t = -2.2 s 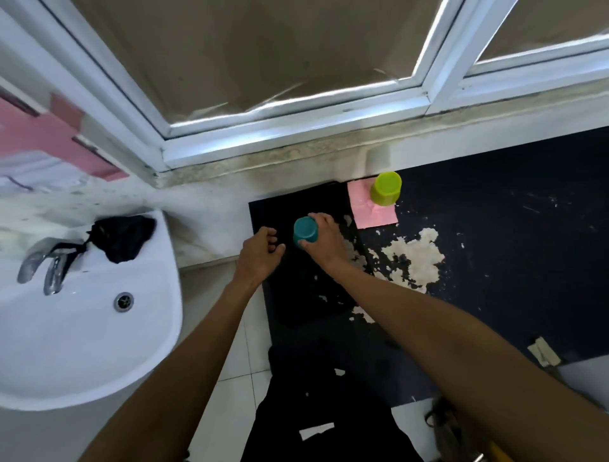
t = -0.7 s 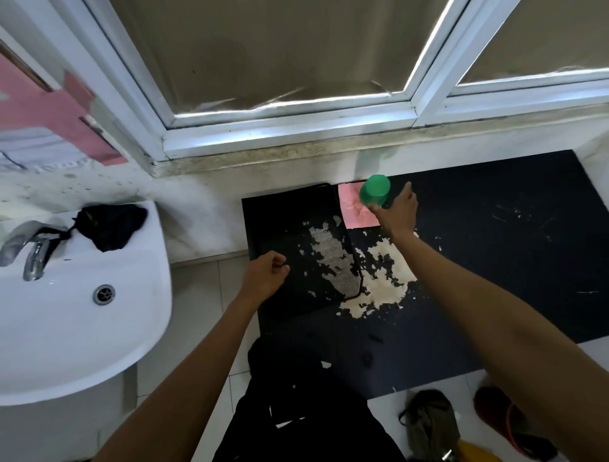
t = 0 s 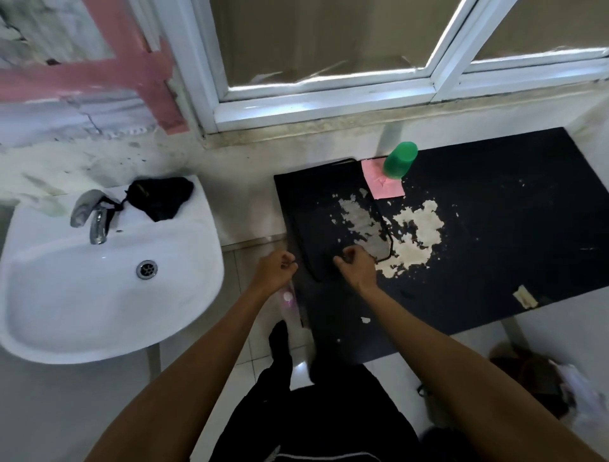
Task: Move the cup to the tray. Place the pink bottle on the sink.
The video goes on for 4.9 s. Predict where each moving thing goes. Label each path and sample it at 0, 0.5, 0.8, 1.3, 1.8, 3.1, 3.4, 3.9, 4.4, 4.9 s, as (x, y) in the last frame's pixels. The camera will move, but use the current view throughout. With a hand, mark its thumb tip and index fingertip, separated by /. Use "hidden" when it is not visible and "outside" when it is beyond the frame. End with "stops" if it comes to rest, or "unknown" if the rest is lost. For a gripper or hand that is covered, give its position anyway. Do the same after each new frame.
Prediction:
pink SoSoft bottle: (287, 301) (287, 301) (287, 301) (287, 301) (287, 301) (287, 301) (286, 298) (283, 304) (272, 319) (259, 343)
white bottle cap: (287, 296) (287, 296) (287, 296) (287, 296) (287, 296) (287, 296) (288, 296) (284, 303) (273, 318) (258, 343)
left hand: (293, 266)/(292, 262) (276, 316)/(273, 313) (263, 361)/(259, 355) (245, 378)/(246, 372) (206, 379)/(208, 373) (274, 304)/(276, 296) (276, 301)/(281, 287) (274, 308)/(279, 296) (266, 324)/(270, 308) (251, 355)/(250, 333)
right hand: (337, 259)/(346, 254) (311, 305)/(311, 303) (299, 345)/(298, 345) (288, 375)/(288, 373) (256, 381)/(258, 378) (281, 310)/(296, 305) (279, 307)/(292, 301) (278, 313)/(288, 306) (266, 330)/(278, 318) (258, 361)/(269, 335)

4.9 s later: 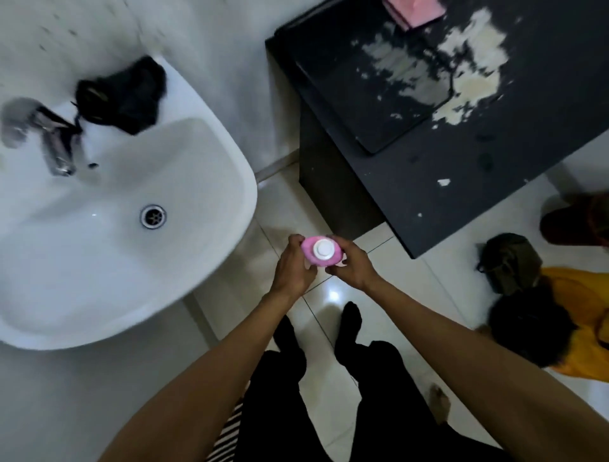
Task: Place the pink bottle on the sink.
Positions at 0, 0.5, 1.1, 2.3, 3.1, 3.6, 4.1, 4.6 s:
pink SoSoft bottle: (322, 252) (291, 298) (173, 323) (170, 90) (244, 88) (295, 105) (305, 138) (312, 134)
white bottle cap: (324, 250) (294, 277) (172, 288) (152, 21) (262, 22) (341, 52) (385, 159) (365, 134)
left hand: (318, 268)/(307, 244) (320, 313)/(294, 255) (244, 315)/(205, 262) (238, 141)/(177, 101) (288, 137)/(247, 101) (319, 154)/(283, 111) (324, 177)/(288, 143) (328, 177)/(292, 143)
right hand: (329, 272)/(330, 242) (312, 305)/(313, 248) (178, 293)/(208, 236) (185, 101)/(139, 11) (258, 51)/(263, 40) (347, 46)/(326, 61) (374, 168)/(394, 160) (354, 146)/(368, 134)

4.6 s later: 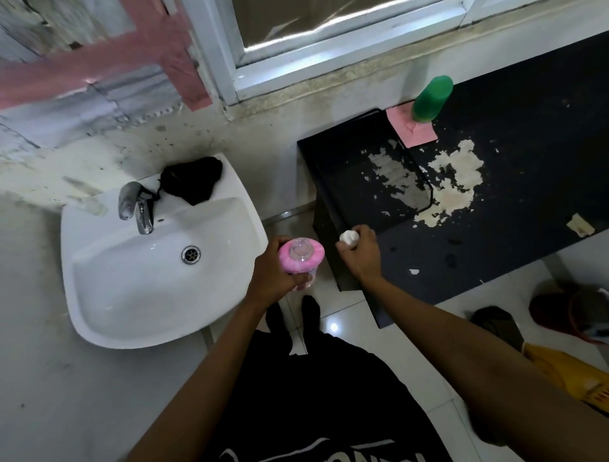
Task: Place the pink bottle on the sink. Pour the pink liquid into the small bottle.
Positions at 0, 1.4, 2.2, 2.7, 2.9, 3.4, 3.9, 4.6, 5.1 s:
pink SoSoft bottle: (302, 260) (168, 248) (163, 225) (147, 230) (144, 235) (160, 232) (150, 224) (127, 228) (53, 209)
white bottle cap: (349, 238) (230, 185) (224, 182) stops
small clear bottle: (92, 206) (92, 206) (92, 206) (92, 206) (92, 206) (92, 206) (87, 209) (85, 220) (69, 272)
white spray top with tube: hidden hidden hidden hidden hidden hidden (64, 201) (60, 208) (37, 266)
left hand: (313, 274)/(295, 246) (187, 260)/(159, 235) (180, 238)/(154, 218) (159, 240)/(131, 209) (150, 246)/(122, 213) (74, 232)/(71, 226) (76, 202)/(63, 192) (74, 216)/(64, 207) (56, 271)/(37, 264)
right hand: (340, 245)/(353, 237) (217, 196)/(229, 180) (221, 209)/(225, 183) (156, 258)/(147, 222) (150, 262)/(157, 224) (153, 256)/(163, 220) (147, 249)/(148, 212) (121, 253)/(126, 212) (49, 234)/(58, 191)

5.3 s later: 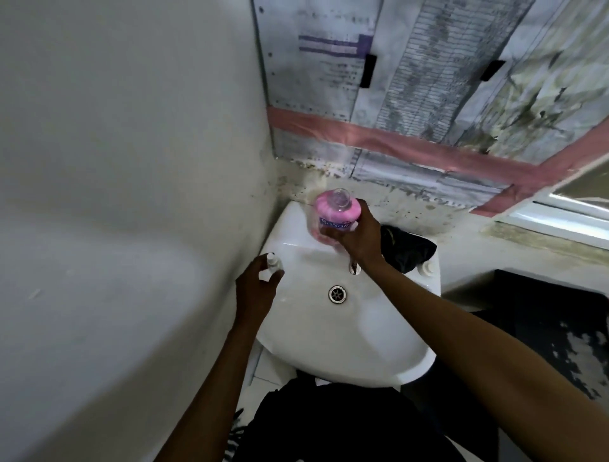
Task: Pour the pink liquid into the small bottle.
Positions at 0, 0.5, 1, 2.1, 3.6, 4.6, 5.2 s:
small clear bottle: (270, 269) (285, 269) (296, 259) (296, 268) (294, 280) (280, 276) (271, 281)
white spray top with tube: (272, 259) (288, 259) (301, 249) (302, 257) (305, 270) (325, 254) (299, 238)
left hand: (283, 273)/(273, 257) (292, 277)/(285, 256) (305, 266)/(297, 245) (300, 278)/(297, 259) (299, 288)/(293, 271) (288, 285)/(281, 268) (280, 284)/(273, 267)
right hand: (323, 230)/(347, 205) (327, 232)/(360, 207) (324, 249)/(338, 242) (297, 267)/(301, 245) (310, 281)/(295, 275) (320, 259)/(327, 259) (299, 239)/(303, 247)

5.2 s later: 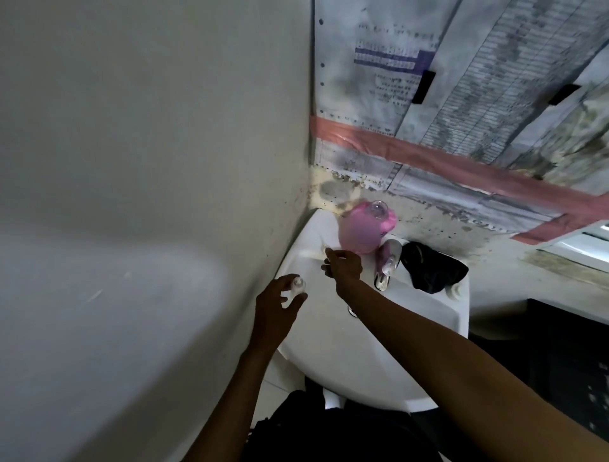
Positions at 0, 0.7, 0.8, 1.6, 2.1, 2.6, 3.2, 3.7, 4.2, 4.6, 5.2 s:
pink SoSoft bottle: (366, 226) (366, 226) (366, 226) (366, 226) (370, 226) (373, 228) (421, 227) (460, 216) (515, 153) (561, 134) outside
small clear bottle: (295, 290) (299, 290) (300, 289) (317, 274) (312, 279) (309, 285) (332, 278) (369, 236) (418, 175) (433, 172) (462, 171)
left hand: (306, 294)/(300, 276) (309, 293)/(305, 278) (309, 294)/(305, 278) (323, 283)/(319, 266) (318, 287)/(314, 269) (317, 293)/(312, 276) (341, 287)/(336, 267) (380, 247)/(377, 215) (421, 195)/(413, 156) (432, 196)/(430, 144) (460, 190)/(461, 125)
right hand: (326, 249)/(329, 257) (321, 240)/(323, 259) (321, 241)/(324, 261) (365, 252)/(383, 248) (354, 239)/(390, 218) (356, 242)/(391, 222) (403, 237)/(439, 206) (431, 236)/(481, 174) (487, 204)/(560, 100) (530, 194)/outside (597, 168)/outside

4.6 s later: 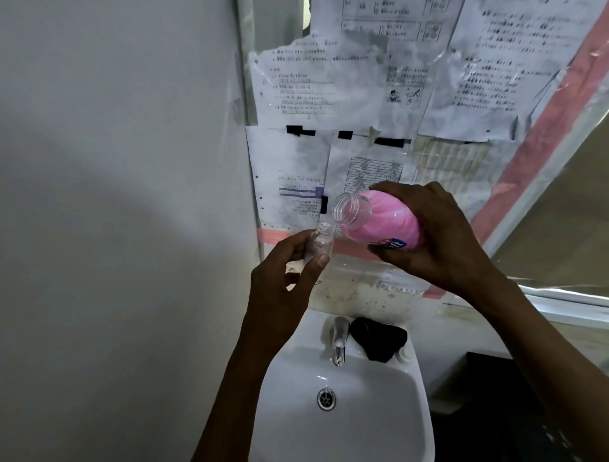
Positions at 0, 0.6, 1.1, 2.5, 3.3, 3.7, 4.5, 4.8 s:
pink SoSoft bottle: (383, 220) (403, 202) (409, 198) (409, 191) stops
left hand: (321, 255)/(315, 230) (330, 248)/(323, 220) (329, 244)/(321, 214) (328, 247)/(315, 218) (332, 248)/(318, 218) stops
right hand: (372, 248)/(376, 190) (386, 231)/(385, 172) (386, 224)/(381, 169) (385, 217)/(374, 167) (389, 215)/(376, 165) stops

